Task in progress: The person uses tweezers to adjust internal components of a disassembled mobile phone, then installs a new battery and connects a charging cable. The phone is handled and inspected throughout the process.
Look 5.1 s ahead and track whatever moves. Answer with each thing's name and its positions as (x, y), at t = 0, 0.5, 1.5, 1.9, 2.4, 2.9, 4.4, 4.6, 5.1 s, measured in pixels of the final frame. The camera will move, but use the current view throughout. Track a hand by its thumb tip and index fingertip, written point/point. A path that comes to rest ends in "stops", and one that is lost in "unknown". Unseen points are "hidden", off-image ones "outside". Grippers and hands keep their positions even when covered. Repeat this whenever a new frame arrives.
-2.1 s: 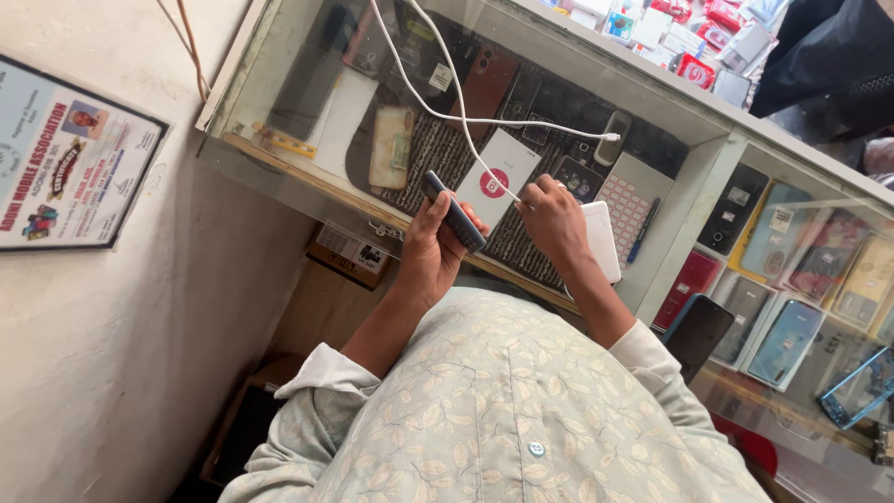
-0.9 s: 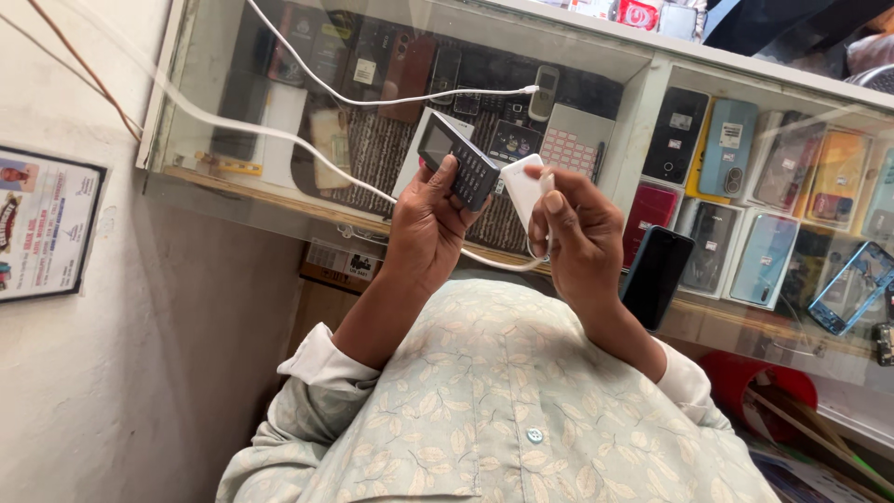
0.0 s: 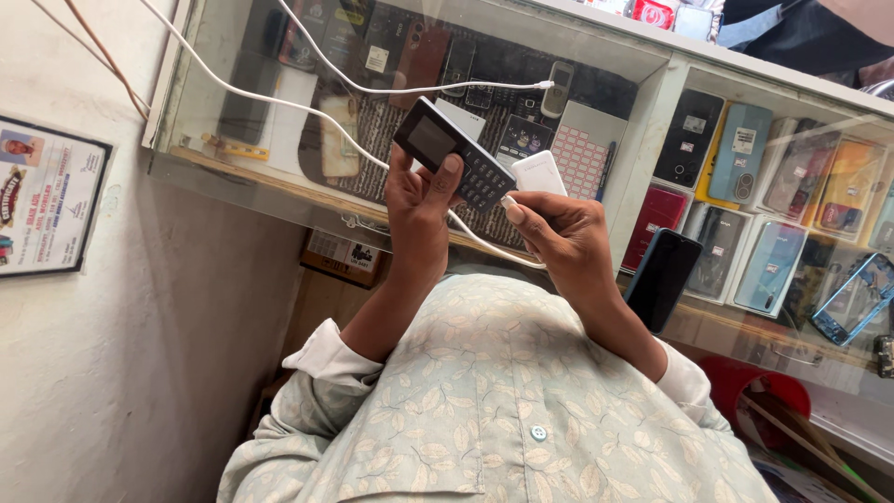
black keypad phone: (454, 155) (459, 157) (466, 187) (465, 182) (457, 182) stops
white charging cable: (310, 109) (316, 99) (301, 168) stops
white power bank: (539, 177) (539, 177) (534, 192) (562, 215) (576, 257) (535, 326) (498, 227) (495, 211) (494, 210)
wooden display case door: (356, 210) (356, 210) (356, 210) (356, 210) (356, 210) (365, 216) (373, 249) stops
left hand: (453, 161)/(440, 134) (462, 164)/(448, 132) (476, 206)/(457, 175) (475, 199)/(456, 165) (477, 249)/(475, 251) (372, 225)/(396, 210) (349, 239)/(375, 226) stops
right hand: (513, 212)/(502, 203) (508, 212)/(497, 209) (522, 228)/(563, 182) (543, 240)/(580, 202) (595, 278)/(598, 253) (543, 287)/(527, 285) (496, 216)/(496, 204) (497, 207)/(480, 201) (500, 243)/(485, 217)

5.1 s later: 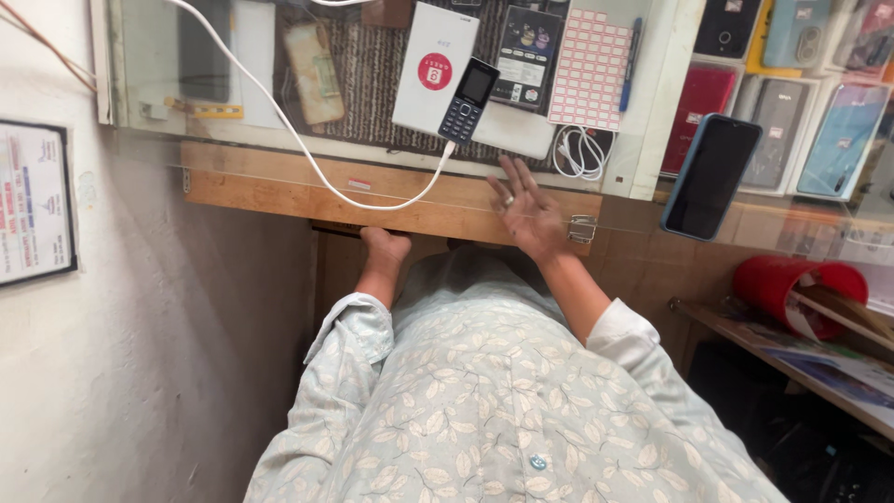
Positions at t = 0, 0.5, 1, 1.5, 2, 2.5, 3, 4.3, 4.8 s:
black keypad phone: (469, 101) (469, 101) (469, 101) (469, 101) (469, 101) (469, 101) (469, 101) (469, 101) (468, 81)
wooden display case door: (388, 194) (384, 187) (382, 165) (371, 153) stops
smartphone in blue case: (711, 176) (711, 176) (711, 176) (711, 176) (711, 176) (707, 162) (701, 148) (700, 147) (738, 206)
left hand: (360, 187)/(383, 166) (351, 180)/(373, 160) (348, 150)/(375, 138) (369, 139)/(386, 133) (507, 239)/(504, 245) (554, 183)/(551, 183) (610, 197)/(605, 191) (585, 178)/(583, 175) (480, 96)/(468, 78)
right hand: (527, 163)/(504, 137) (539, 265)/(516, 284) (573, 216)/(555, 194) (564, 212)/(539, 205) (600, 221)/(593, 215) (648, 195)/(749, 166) (659, 179)/(743, 130) (659, 176)/(775, 127) (781, 244)/(732, 161)

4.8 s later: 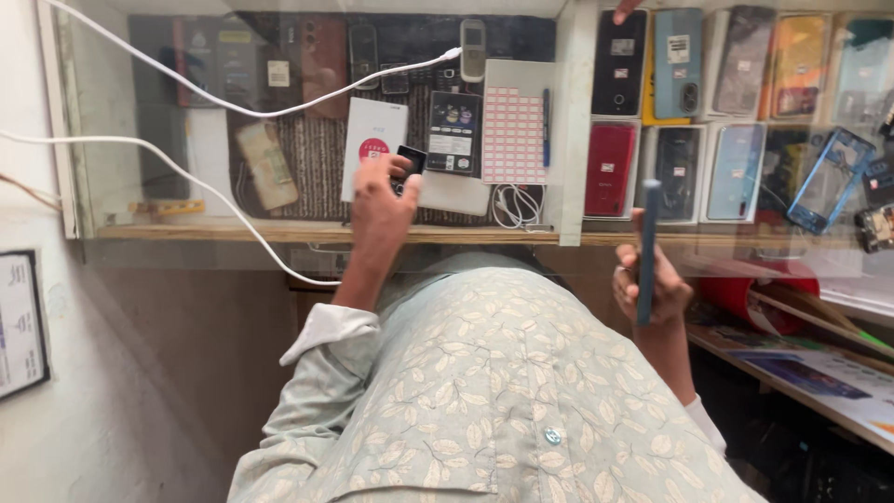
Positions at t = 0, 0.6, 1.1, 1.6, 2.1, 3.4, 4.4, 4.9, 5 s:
black keypad phone: (407, 168) (404, 179) (413, 181) (449, 164) (462, 161) (491, 177) (495, 149) (469, 152) (478, 154)
left hand: (419, 180)/(406, 165) (412, 195)/(385, 176) (414, 181)/(404, 185) (450, 166)/(442, 170) (463, 164)/(456, 167) (494, 187)/(488, 186) (487, 165)/(484, 158) (465, 166)/(465, 157) (470, 167)/(470, 160)
right hand: (686, 286)/(636, 217) (629, 356)/(631, 349) (639, 380)/(648, 375) (629, 382)/(635, 377) (625, 397)/(626, 394) outside (510, 169)/(507, 147) (491, 176)/(485, 149) (496, 178)/(488, 153)

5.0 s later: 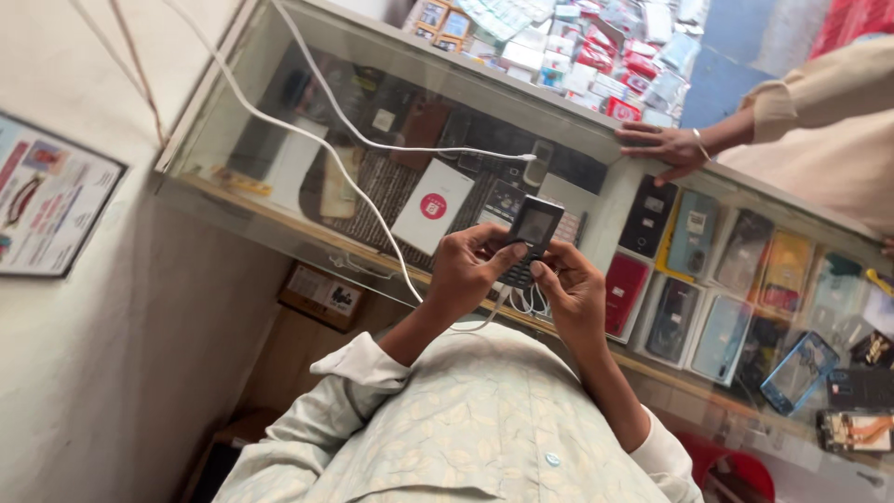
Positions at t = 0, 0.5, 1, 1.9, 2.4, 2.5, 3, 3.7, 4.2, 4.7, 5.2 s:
black keypad phone: (528, 242) (546, 252) (547, 261) (543, 281) (545, 264) (540, 262) (512, 243) (506, 229) (515, 246) (516, 255) (522, 257)
left hand: (522, 248)/(522, 243) (540, 258)/(540, 253) (542, 269)/(540, 263) (544, 286)/(536, 279) (544, 272)/(538, 267) (535, 267)/(532, 263) (509, 250)/(508, 245) (500, 240)/(501, 233) (512, 251)/(514, 247) (514, 260)/(515, 255) (517, 263)/(517, 261)
right hand: (535, 265)/(534, 245) (550, 278)/(549, 259) (550, 282)/(547, 271) (720, 340)/(680, 335) outside outside outside (573, 251)/(570, 244) (525, 273)/(522, 259) (523, 280)/(519, 271) (522, 285)/(519, 276)

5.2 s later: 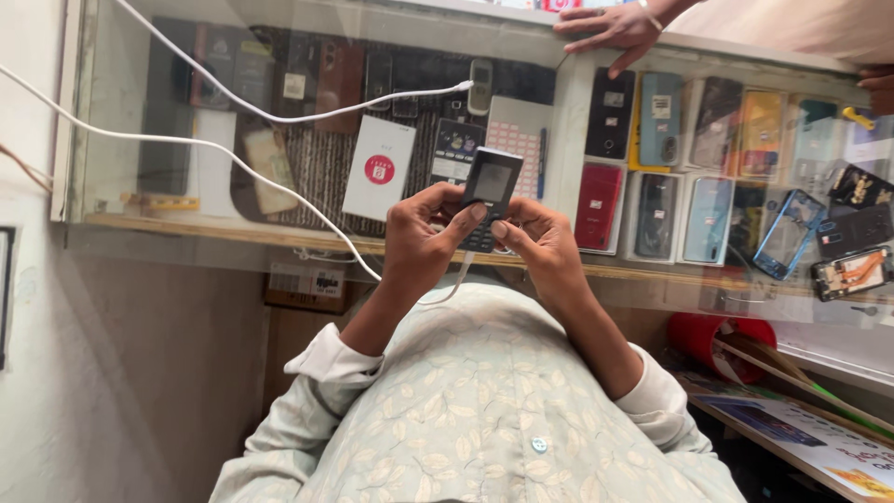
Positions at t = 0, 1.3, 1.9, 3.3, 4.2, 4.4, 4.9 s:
black keypad phone: (486, 200) (462, 199) (456, 204) (439, 220) (450, 212) stops
disassembled phone with orange ribbon cables: (852, 274) (852, 274) (852, 274) (834, 311) (662, 245) (545, 249) (391, 191)
white charging cable: (272, 119) (272, 119) (272, 119) (272, 119) (272, 119) (272, 119) (289, 107)
left hand: (482, 208)/(481, 206) (460, 209)/(458, 201) (453, 211)/(451, 204) (439, 224)/(427, 212) (538, 202)/(550, 197) (521, 255)/(524, 250) (407, 232)/(395, 199)
right hand: (494, 230)/(488, 220) (473, 227)/(476, 226) (495, 221)/(487, 214) (843, 308)/(833, 309) (725, 229)/(688, 221) (558, 206)/(548, 210) (445, 82)/(447, 60)

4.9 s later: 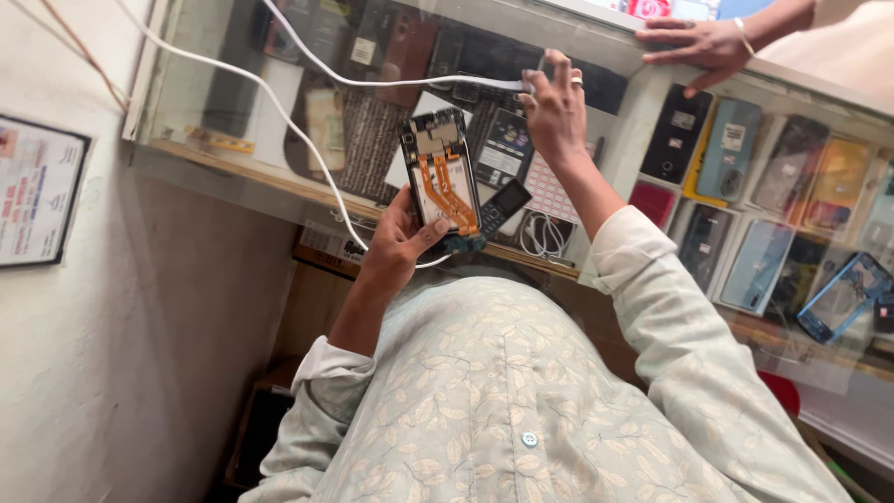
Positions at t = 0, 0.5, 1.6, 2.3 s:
disassembled phone with orange ribbon cables: (443, 179) (396, 113) (362, 123) (376, 131)
white charging cable: (370, 84) (465, 113) (312, 133) (316, 123)
left hand: (449, 221)/(443, 187) (447, 162)/(435, 137) (442, 158)/(420, 131) (448, 164)/(427, 138)
right hand: (516, 81)/(523, 60) (554, 163)/(553, 144) (486, 187)/(482, 181) (477, 193)/(500, 138)

